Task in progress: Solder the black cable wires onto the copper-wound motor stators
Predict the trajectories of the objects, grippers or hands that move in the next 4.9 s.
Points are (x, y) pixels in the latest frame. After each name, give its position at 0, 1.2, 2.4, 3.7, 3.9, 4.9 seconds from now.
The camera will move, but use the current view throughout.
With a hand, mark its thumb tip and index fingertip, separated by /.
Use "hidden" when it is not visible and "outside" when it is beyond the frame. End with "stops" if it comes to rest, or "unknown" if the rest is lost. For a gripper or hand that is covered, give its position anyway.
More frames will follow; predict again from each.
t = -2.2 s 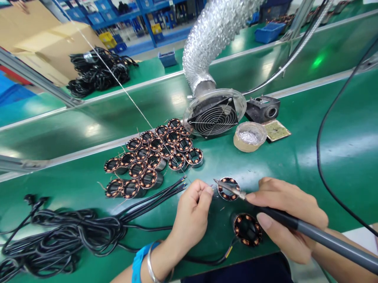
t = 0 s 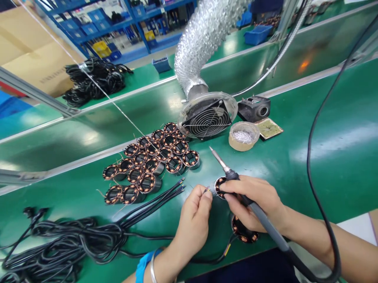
soldering iron: (253, 206) (294, 227) (270, 189) (242, 197) (242, 193) hidden
bunch of black power cables: (80, 234) (82, 236) (74, 240) (88, 222) (87, 224) outside
left hand: (210, 189)/(208, 203) (212, 192)/(209, 207) (213, 192)/(210, 208) (214, 190)/(214, 193) (208, 187)/(209, 197) (132, 239)/(146, 221)
right hand: (230, 194)/(221, 190) (264, 221)/(245, 216) (243, 176)/(239, 169) (224, 190)/(216, 188) (225, 194)/(217, 183) unknown

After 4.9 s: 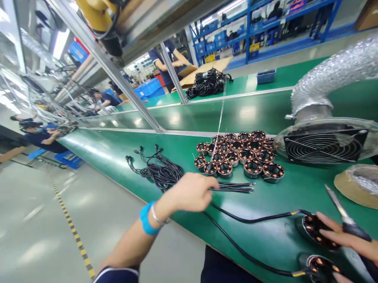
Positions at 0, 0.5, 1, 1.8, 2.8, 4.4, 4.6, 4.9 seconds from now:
soldering iron: hidden hidden hidden (256, 97) (373, 250) (352, 264) (356, 264) (348, 263)
copper-wound motor stator: hidden hidden hidden (250, 112) (283, 107) stops
copper-wound motor stator: (321, 269) hidden hidden (247, 116) (268, 112) stops
bunch of black power cables: (170, 175) (161, 175) (170, 103) (206, 100) (226, 109) stops
copper-wound motor stator: hidden hidden hidden (213, 179) (217, 169) (289, 214) stops
copper-wound motor stator: hidden hidden hidden (228, 179) (222, 166) (286, 193) stops
left hand: (209, 193)/(217, 189) (170, 175)/(171, 168) (165, 104)/(165, 104) (189, 125)/(189, 119) (218, 164)/(210, 173) unknown

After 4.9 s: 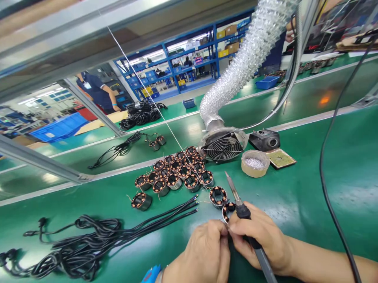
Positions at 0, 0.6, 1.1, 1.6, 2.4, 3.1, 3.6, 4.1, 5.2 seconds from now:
soldering iron: (253, 238) (258, 225) (263, 212) (253, 221) (250, 228) (249, 227) (253, 224) hidden (235, 214)
copper-wound motor stator: (230, 212) (231, 214) (233, 216) (235, 228) (236, 226) (235, 226) (239, 227) hidden (226, 220)
black power cable: hidden (87, 256) (87, 256) (87, 256) (87, 256) (87, 256) (87, 256) (77, 265) (94, 250)
left hand: (220, 240)/(228, 237) (215, 230)/(218, 242) (217, 216)/(220, 218) (222, 217)/(220, 227) (222, 213)/(219, 221) (226, 227)/(220, 233) (233, 250)/(234, 256) (183, 233)/(183, 237) (210, 216)/(211, 230)
right hand: (238, 231)/(232, 234) (245, 216)/(239, 221) (252, 218)/(244, 212) (241, 237)/(233, 215) (236, 235)/(231, 217) stops

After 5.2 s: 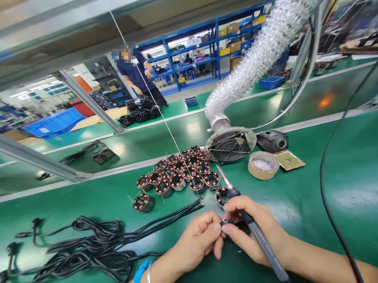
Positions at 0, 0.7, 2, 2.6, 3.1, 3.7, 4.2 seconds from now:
soldering iron: (249, 220) (255, 226) (256, 226) (270, 228) (311, 231) (306, 228) (301, 256)
black power cable: (97, 263) (99, 268) (109, 253) (112, 252) (117, 252) (122, 248) (123, 247)
left hand: (221, 221)/(221, 235) (228, 224)/(227, 231) (225, 223)/(225, 236) (224, 217)/(219, 231) (225, 216)/(223, 227) stops
right hand: (229, 225)/(226, 215) (234, 225)/(231, 220) (235, 217)/(227, 219) (245, 216)/(233, 211) (275, 225)/(266, 220) (269, 224)/(261, 219) (271, 245)/(253, 235)

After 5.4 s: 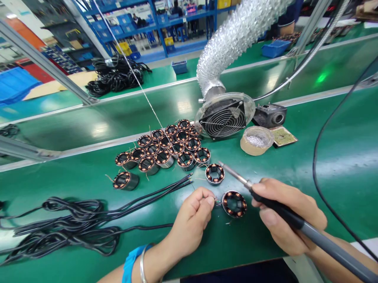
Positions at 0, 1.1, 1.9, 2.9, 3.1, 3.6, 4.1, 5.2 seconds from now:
soldering iron: (295, 221) (250, 214) (311, 235) (300, 255) (306, 249) (309, 242) (296, 231) (247, 232)
black power cable: (83, 239) (83, 239) (82, 238) (84, 237) (84, 237) (83, 237) (81, 239) (75, 244)
left hand: (216, 193)/(213, 204) (213, 195)/(213, 208) (213, 197)/(213, 208) (214, 198)/(213, 210) (214, 198)/(213, 210) (213, 198)/(213, 210) (215, 196)/(212, 211) (222, 202)/(217, 218)
right hand: (260, 208)/(254, 189) (231, 202)/(222, 199) (273, 221)/(256, 207) (264, 229)/(253, 224) (271, 230)/(259, 223) (276, 227)/(267, 215) (261, 209)/(257, 193) (233, 220)/(220, 224)

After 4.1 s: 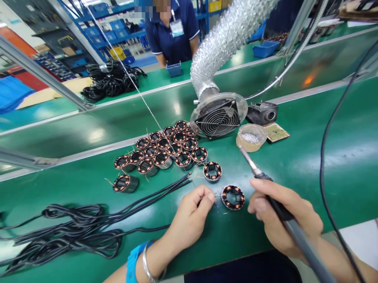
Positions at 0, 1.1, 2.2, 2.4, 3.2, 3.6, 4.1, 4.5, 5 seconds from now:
soldering iron: (286, 218) (244, 224) (277, 227) (252, 221) (300, 235) (321, 225) (321, 229) (314, 254) (325, 254)
black power cable: (84, 240) (79, 245) (86, 244) (87, 243) (90, 244) (91, 244) (92, 243) stops
left hand: (213, 193)/(211, 207) (220, 197)/(216, 214) (219, 197)/(212, 212) stops
right hand: (256, 201)/(250, 185) (231, 214)/(219, 218) (246, 213)/(239, 205) (234, 208)/(227, 201) (263, 215)/(252, 197) (276, 209)/(268, 206) (275, 214)/(267, 210) (274, 231)/(265, 225) (284, 232)/(274, 225)

